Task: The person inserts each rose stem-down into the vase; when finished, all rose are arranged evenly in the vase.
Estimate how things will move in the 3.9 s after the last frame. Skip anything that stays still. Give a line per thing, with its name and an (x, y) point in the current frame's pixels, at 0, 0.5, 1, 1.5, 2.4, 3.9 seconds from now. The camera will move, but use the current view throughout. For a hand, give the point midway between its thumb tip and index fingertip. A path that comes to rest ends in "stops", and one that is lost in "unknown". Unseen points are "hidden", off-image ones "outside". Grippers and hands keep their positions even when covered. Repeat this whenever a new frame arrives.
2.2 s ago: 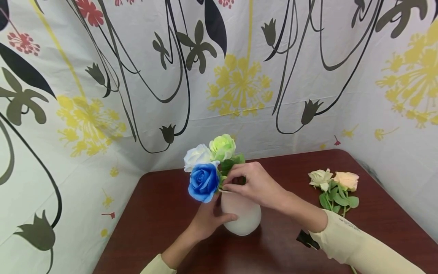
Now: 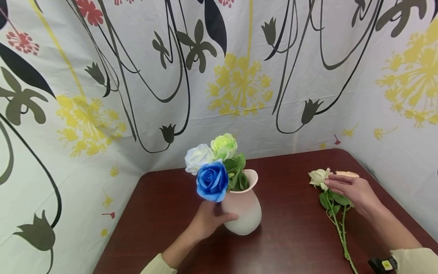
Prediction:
cream rose: (320, 180) (323, 179) (327, 179) (326, 179) (318, 177) (301, 148)
right hand: (332, 179) (335, 194) (335, 201) (334, 203) (335, 198) (328, 177)

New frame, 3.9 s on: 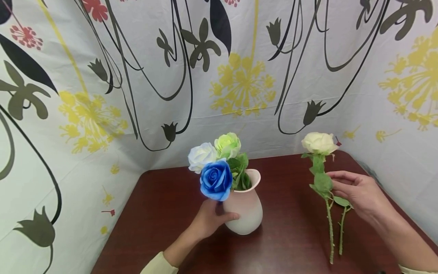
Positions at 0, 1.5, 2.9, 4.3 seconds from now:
cream rose: (320, 146) (351, 83) (275, 97) (231, 155)
right hand: (331, 178) (329, 127) (267, 139) (242, 176)

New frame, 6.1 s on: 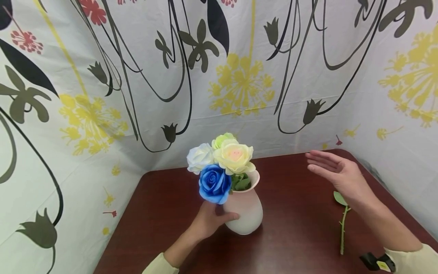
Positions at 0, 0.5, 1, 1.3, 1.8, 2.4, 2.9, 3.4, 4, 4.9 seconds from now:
peach rose: (341, 197) (341, 197) (341, 197) (341, 197) (341, 197) (346, 183) (345, 185) (339, 186) (339, 173) hidden
right hand: (313, 160) (346, 169) unknown

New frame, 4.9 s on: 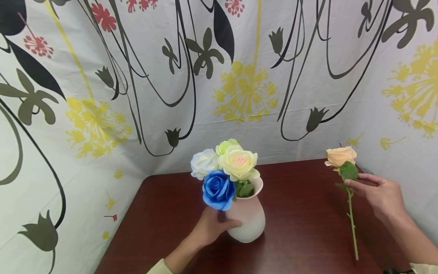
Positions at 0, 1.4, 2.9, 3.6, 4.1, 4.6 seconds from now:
peach rose: hidden (337, 110) (300, 96) (269, 123) (255, 143) (253, 147)

